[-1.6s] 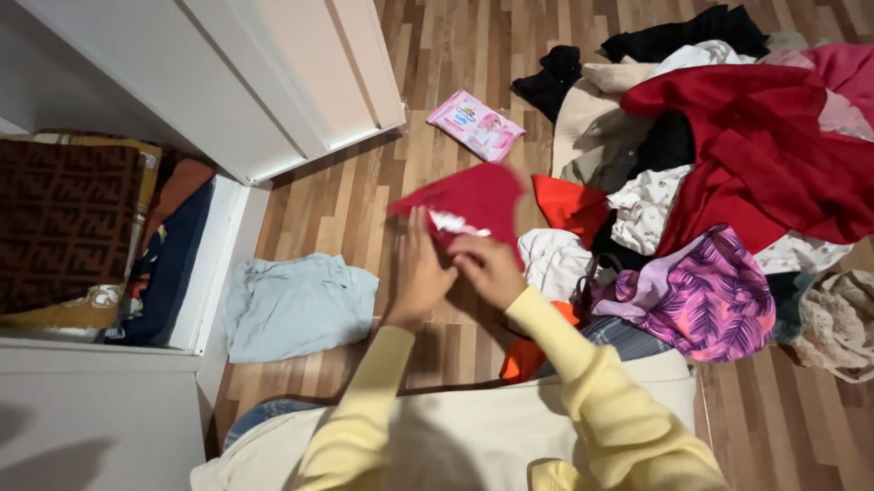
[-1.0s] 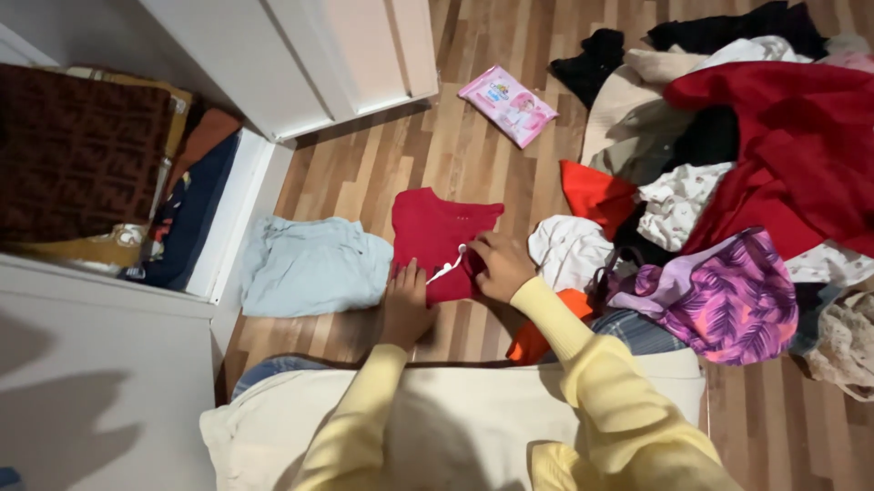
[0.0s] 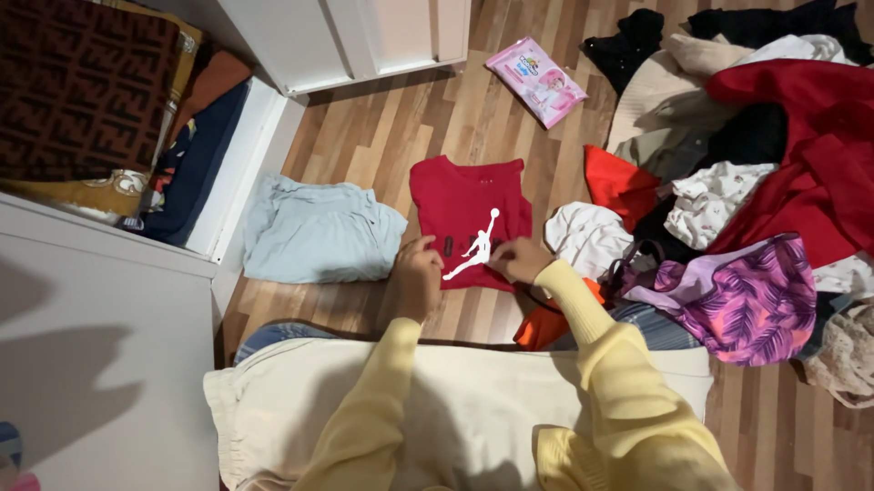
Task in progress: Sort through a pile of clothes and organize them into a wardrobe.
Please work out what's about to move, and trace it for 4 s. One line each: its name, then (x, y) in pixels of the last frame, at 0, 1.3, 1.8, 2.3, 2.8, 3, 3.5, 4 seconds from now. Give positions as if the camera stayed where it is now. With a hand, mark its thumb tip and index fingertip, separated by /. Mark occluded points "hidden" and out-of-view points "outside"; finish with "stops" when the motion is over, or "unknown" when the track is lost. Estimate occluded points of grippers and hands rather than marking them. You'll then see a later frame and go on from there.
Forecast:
red T-shirt with white logo: (470, 222) (485, 228) (489, 222) (504, 208) (505, 209) (487, 214) (461, 236) (490, 238)
folded light blue garment: (322, 232) (354, 204) (353, 207) (362, 213) (315, 230) (322, 227) stops
left hand: (437, 266)/(443, 264) (364, 240)/(325, 248) (383, 230)/(384, 221) (370, 232)/(383, 229) (302, 261)/(269, 257) (366, 238)/(334, 223) (484, 214)/(470, 217) (472, 190)/(468, 201)
right hand: (493, 265)/(493, 266) (508, 227)/(507, 226) (514, 221)/(514, 221) (524, 223)/(544, 207) (529, 228)/(540, 209) (494, 241)/(502, 230) (470, 267)/(478, 243) (498, 231)/(501, 232)

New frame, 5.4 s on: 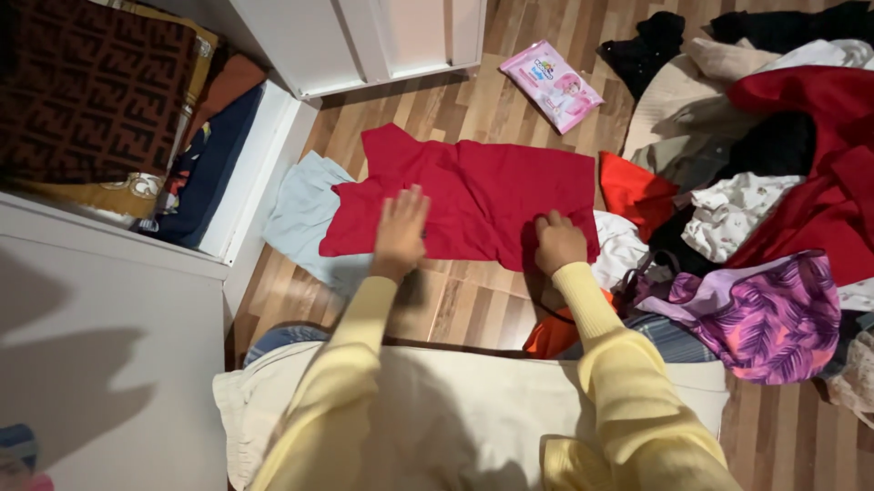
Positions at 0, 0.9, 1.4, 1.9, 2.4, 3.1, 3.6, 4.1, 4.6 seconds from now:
red T-shirt with white logo: (467, 199) (481, 180) (492, 157) (491, 50) (451, 194) (453, 190) (454, 187) (456, 188) (460, 180)
left hand: (416, 233)/(420, 193) (333, 183)/(334, 182) (318, 87)/(368, 94) (299, 40)/outside (327, 266)/(328, 255) (341, 251)/(332, 247) (354, 239)/(319, 206) (341, 244)/(326, 222) (338, 247)/(316, 221)
right hand: (546, 241)/(543, 233) (622, 215)/(628, 201) (675, 126)/(644, 106) (693, 97)/(720, 17) (574, 251)/(563, 216) (592, 230)/(588, 220) (578, 228)/(594, 202) (622, 249)/(627, 221) (582, 238)/(602, 228)

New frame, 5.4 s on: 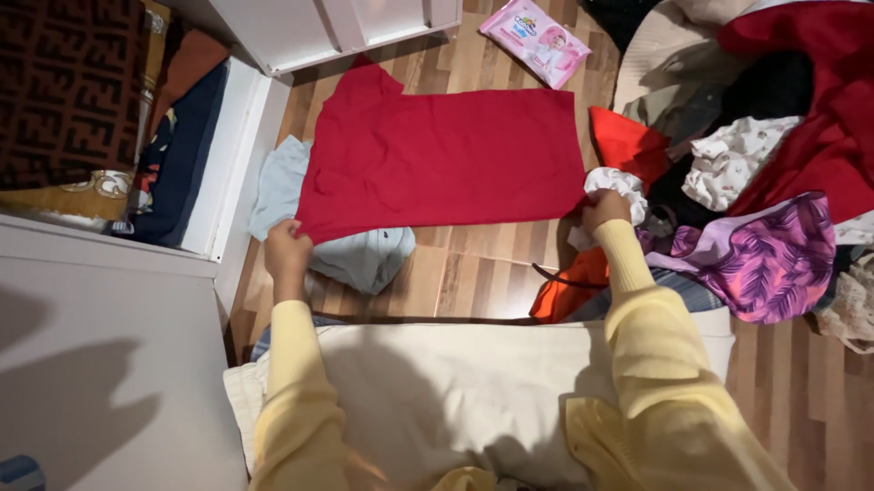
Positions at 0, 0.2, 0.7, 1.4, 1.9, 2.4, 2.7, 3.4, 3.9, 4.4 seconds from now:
red T-shirt with white logo: (440, 157) (435, 159) (435, 160) (429, 161) (428, 165) (413, 161) (411, 163) (398, 164) stops
left hand: (304, 233)/(297, 222) (314, 223)/(296, 218) (329, 207)/(309, 200) (296, 227)/(283, 214) (321, 194)/(296, 180) (303, 190)/(294, 163) (297, 189)/(293, 167) (294, 197)/(288, 199) (309, 215)/(313, 225) (309, 203)/(281, 206)
right hand: (587, 204)/(592, 196) (568, 195)/(573, 176) (546, 198)/(544, 188) (556, 207)/(557, 185) (497, 215)/(489, 195) (352, 183)/(358, 175) (358, 178)/(358, 174) (338, 224)/(332, 209) (353, 214)/(351, 192) (320, 224)/(320, 208)

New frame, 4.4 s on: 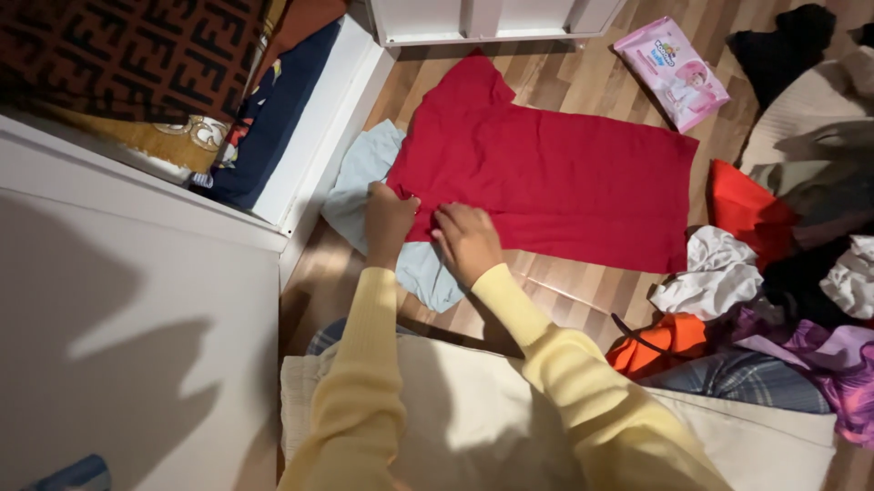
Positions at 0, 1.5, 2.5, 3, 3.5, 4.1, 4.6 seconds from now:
red T-shirt with white logo: (535, 181) (549, 186) (547, 198) (533, 213) (540, 220) (522, 221) (539, 230)
left hand: (416, 198)/(386, 193) (429, 213)/(411, 198) (429, 242)/(420, 220) (505, 130)/(509, 110) (454, 118)/(446, 121) (416, 194)/(417, 200) (459, 208)/(455, 173)
right hand: (436, 230)/(440, 212) (504, 259)/(540, 215) (608, 284)/(620, 242) (644, 180)/(638, 140) (668, 165)/(668, 156) (663, 202)/(665, 199) (561, 222)/(592, 187)

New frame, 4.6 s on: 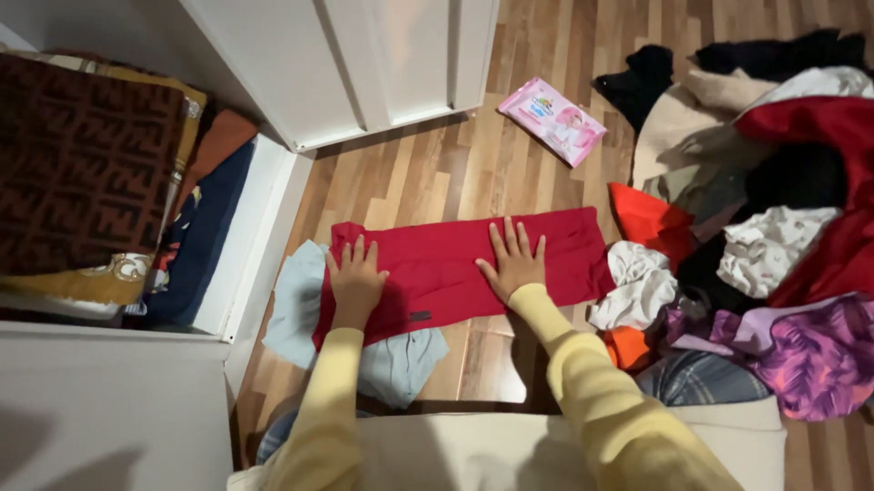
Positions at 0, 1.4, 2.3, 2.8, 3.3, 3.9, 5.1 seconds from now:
left hand: (386, 273)/(373, 243) (335, 235)/(327, 236) (333, 231)/(323, 231) (337, 248)/(344, 236) (332, 251)/(327, 236) (324, 251)/(324, 241) (328, 243)/(321, 241)
right hand: (477, 261)/(495, 224) (382, 286)/(357, 259) (386, 304)/(381, 292) (405, 262)/(394, 233) (402, 264)/(397, 231) (367, 283)/(357, 253) (377, 245)/(378, 244)

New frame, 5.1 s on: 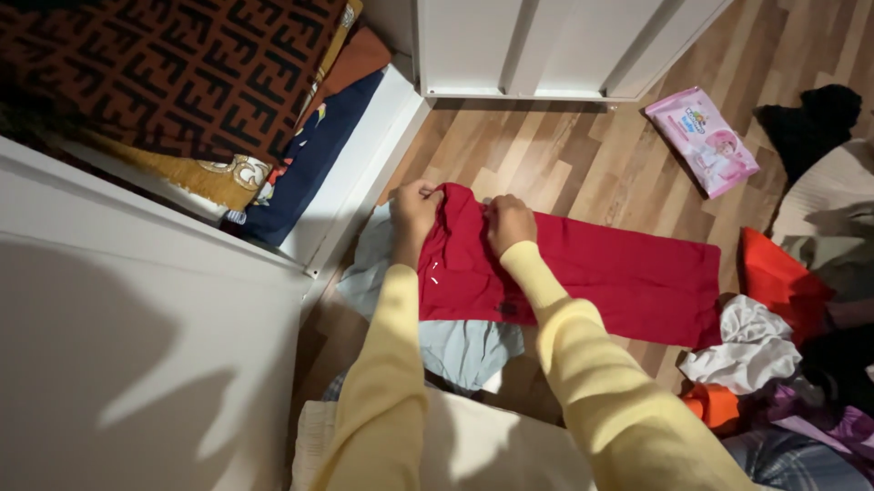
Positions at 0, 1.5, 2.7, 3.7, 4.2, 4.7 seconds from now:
red T-shirt with white logo: (563, 270) (578, 259) (583, 256) (579, 253) (613, 266) (564, 257)
left hand: (438, 191)/(432, 186) (479, 202)/(455, 189) (456, 203)/(464, 178) (483, 210)/(475, 175) (553, 216)/(542, 180) (536, 277)/(530, 239)
right hand: (492, 212)/(493, 211) (542, 209)/(576, 186) (521, 218)/(525, 215) (471, 253)/(489, 215) (723, 280)/(758, 290) (696, 282)/(715, 293)

